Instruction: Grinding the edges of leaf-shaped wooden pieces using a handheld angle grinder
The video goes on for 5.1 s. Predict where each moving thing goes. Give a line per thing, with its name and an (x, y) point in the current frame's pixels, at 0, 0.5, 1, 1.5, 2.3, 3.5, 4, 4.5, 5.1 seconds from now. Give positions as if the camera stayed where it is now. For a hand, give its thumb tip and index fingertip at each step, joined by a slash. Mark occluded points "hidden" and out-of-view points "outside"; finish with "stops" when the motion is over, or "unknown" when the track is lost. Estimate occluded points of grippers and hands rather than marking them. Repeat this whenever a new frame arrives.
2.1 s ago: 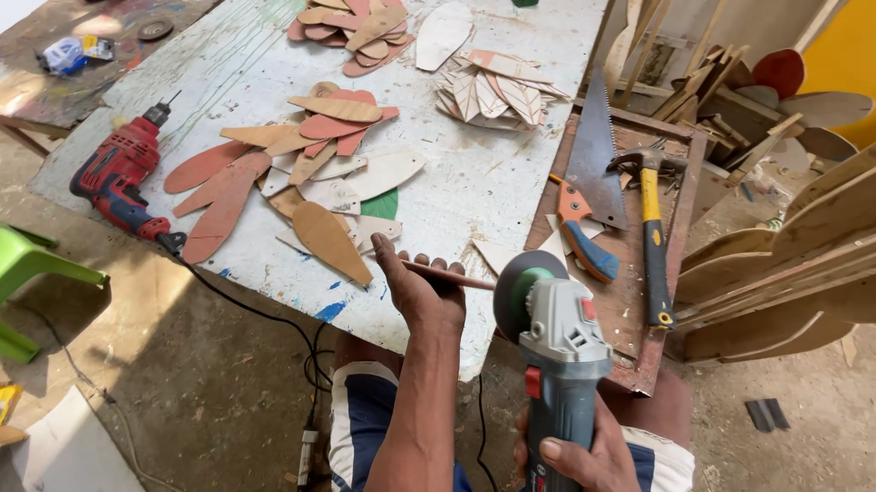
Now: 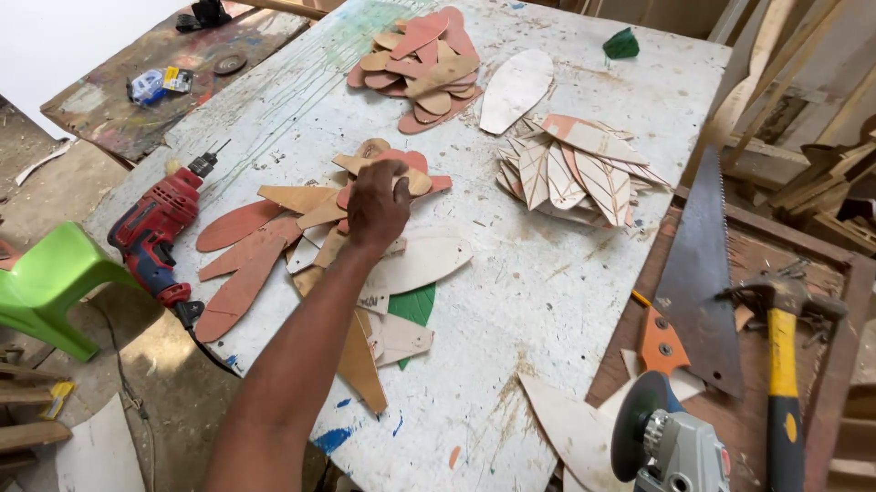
tan and red wooden leaf piece: (385, 174) (376, 209) (456, 316) outside (521, 484) (519, 469) (484, 458) (514, 467) (494, 482)
left hand: (402, 180)/(405, 169) (403, 231)/(384, 196) (470, 304)/(461, 261) outside/(546, 491) outside/(501, 450) (523, 491)/(507, 452) (476, 479)/(450, 418) outside/(503, 446) outside/(482, 436)

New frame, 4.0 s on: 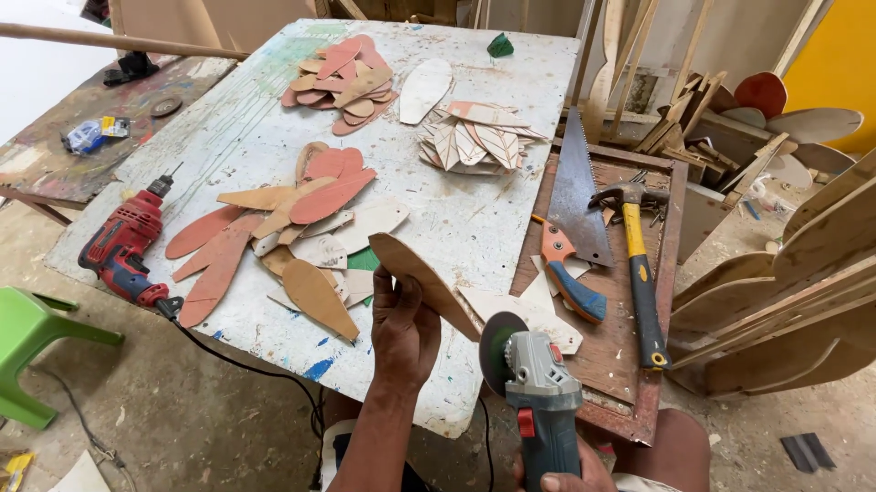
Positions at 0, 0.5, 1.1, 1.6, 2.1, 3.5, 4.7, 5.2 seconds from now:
angle grinder: (539, 396) (531, 373) (539, 403) (574, 393) (561, 394) (535, 416) (548, 408) (543, 417)
tan and red wooden leaf piece: (423, 283) (443, 282) (429, 289) (435, 310) (452, 328) (409, 343) (443, 354) (429, 343)
left hand: (417, 288)/(393, 257) (440, 298)/(432, 269) (426, 284)/(414, 255) (425, 290)/(425, 277) (439, 339)/(445, 321) (408, 350)/(431, 341) (436, 347)/(442, 345) (430, 344)/(446, 339)
right hand: (544, 464)/(524, 431) (542, 452)/(509, 418) (546, 478)/(525, 436) (573, 470)/(554, 440) (558, 472)/(550, 411) outside/(522, 437) (568, 480)/(531, 428) (571, 489)/(534, 451)

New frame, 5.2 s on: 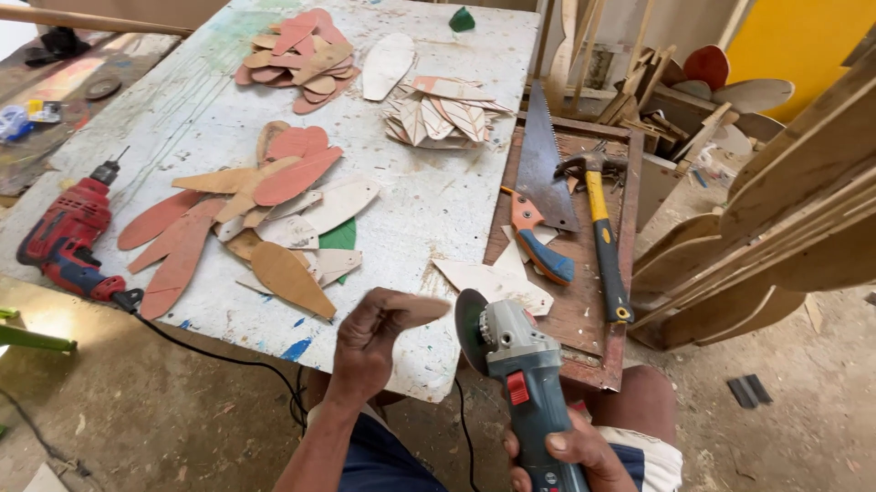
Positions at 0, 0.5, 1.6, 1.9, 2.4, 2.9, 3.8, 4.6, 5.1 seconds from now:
angle grinder: (523, 372) (552, 366) (538, 351) (521, 336) (510, 348) (528, 365) (539, 365) (520, 373) (554, 382)
tan and red wooden leaf piece: (411, 309) (377, 308) (402, 306) (443, 315) (433, 317) (407, 300) (426, 309) (420, 316) (396, 319)
left hand: (411, 310)/(427, 303) (355, 305)/(331, 286) (398, 288)/(403, 294) (437, 311)/(431, 294) (428, 316)/(417, 313) (396, 301)/(386, 296) (417, 312)/(418, 304) (415, 316)/(413, 304) (391, 302)/(374, 271)
right hand: (552, 433)/(515, 405) (570, 422)/(534, 428) (549, 413)/(514, 414) (528, 406)/(500, 357) (517, 416)/(495, 374) (536, 427)/(514, 392) (553, 434)/(519, 409) (535, 435)/(509, 411) (564, 438)/(544, 408)

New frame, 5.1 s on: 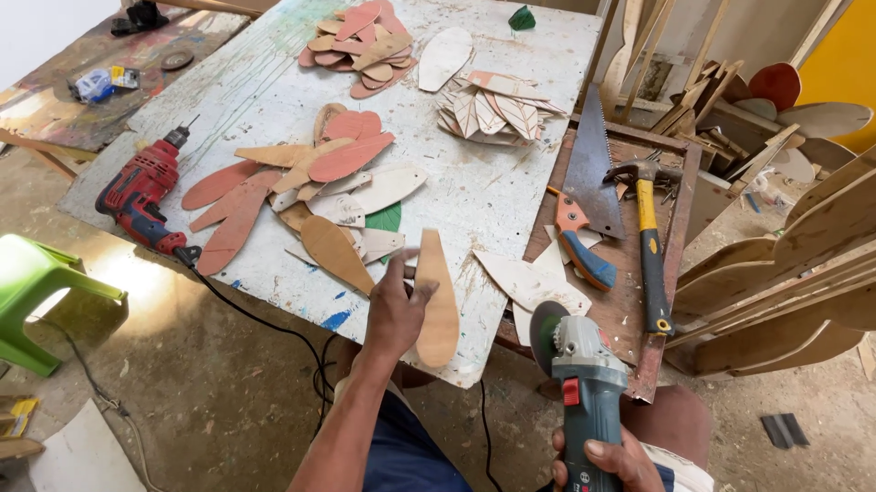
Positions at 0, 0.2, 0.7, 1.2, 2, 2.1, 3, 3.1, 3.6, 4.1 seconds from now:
angle grinder: (586, 383) (590, 382) (572, 363) (528, 357) (580, 369) (591, 372) (544, 386) (555, 386) (592, 391) (586, 375)
tan and red wooden leaf piece: (435, 301) (426, 311) (417, 326) (449, 319) (446, 314) (446, 315) (438, 323) (436, 321) (433, 304) (422, 315)
left hand: (433, 284)/(419, 252) (441, 333)/(418, 282) (392, 344)/(393, 322) (453, 325)/(466, 314) (411, 328)/(420, 310) (401, 328)/(410, 307) (413, 318)/(414, 298) (405, 315)/(407, 301) (396, 290)/(389, 260) (386, 299)/(376, 295)
right hand: (591, 438)/(571, 407) (595, 438)/(575, 405) (574, 438)/(542, 426) (516, 433)/(506, 372) (569, 427)/(559, 381) (578, 424)/(575, 383) (546, 465)/(529, 408) (555, 461)/(541, 404) (583, 447)/(573, 409) (577, 430)/(566, 391)

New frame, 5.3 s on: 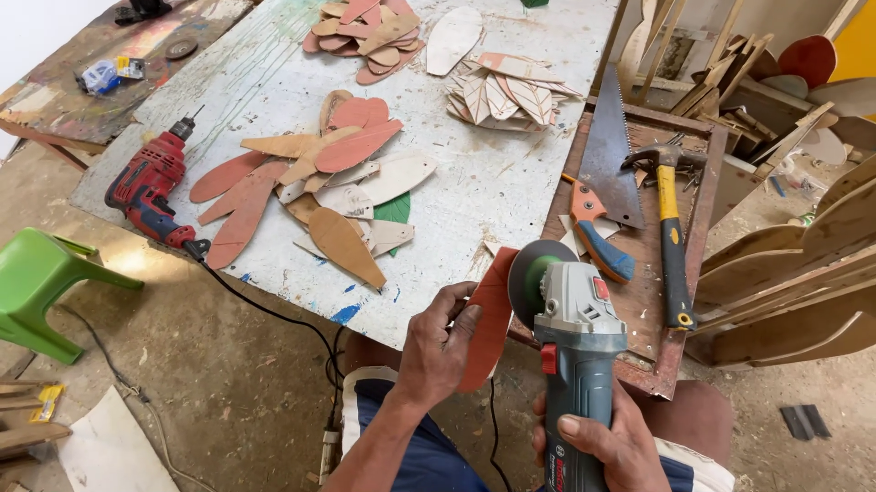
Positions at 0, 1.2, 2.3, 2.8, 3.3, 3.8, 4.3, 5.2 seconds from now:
angle grinder: (576, 344) (579, 374) (558, 385) (582, 368) (561, 373) (580, 385) (559, 372) (591, 384)
tan and red wooden leaf piece: (487, 318) (461, 303) (461, 347) (446, 401) (453, 305) (415, 289) (428, 293) (414, 270)
left hand: (478, 310)/(480, 290) (444, 288)/(440, 264) (454, 318)/(459, 296) (447, 367)/(465, 353) (439, 307)/(428, 298) (401, 295)/(375, 262) (419, 300)/(406, 278) (373, 240)/(391, 203)
right hand: (564, 409)/(555, 366) (572, 444)/(563, 393) (554, 466)/(539, 404) (570, 440)/(560, 382) (555, 450)/(543, 394) (584, 455)/(561, 416) (557, 454)/(543, 395) (585, 461)/(574, 413)

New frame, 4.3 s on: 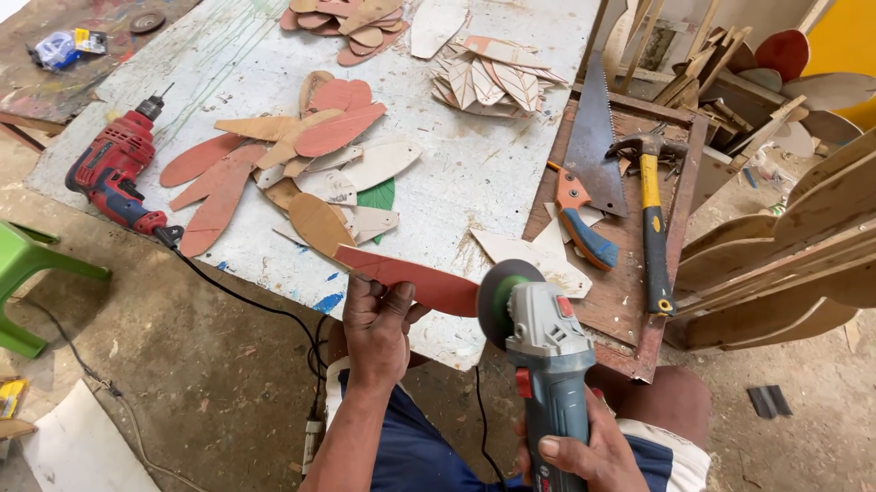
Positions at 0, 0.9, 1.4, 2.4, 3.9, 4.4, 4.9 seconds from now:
angle grinder: (546, 358) (576, 370) (550, 367) (603, 368) hidden hidden (586, 321)
tan and red wooden leaf piece: (415, 282) (402, 257) (430, 268) (449, 307) (410, 31) (453, 16) (453, 16)
red wooden leaf piece: (338, 130) (338, 130) (338, 130) (338, 130) (338, 130) (346, 103) (478, 260)
left hand: (406, 289)/(393, 266) (359, 227)/(377, 188) (374, 235)/(392, 235) (455, 277)/(458, 269) (321, 102)/(320, 103) (335, 108)/(326, 103) (465, 253)/(464, 256)
right hand: (544, 439)/(530, 381) (570, 445)/(559, 398) (535, 451)/(540, 379) (585, 445)/(566, 418) unknown

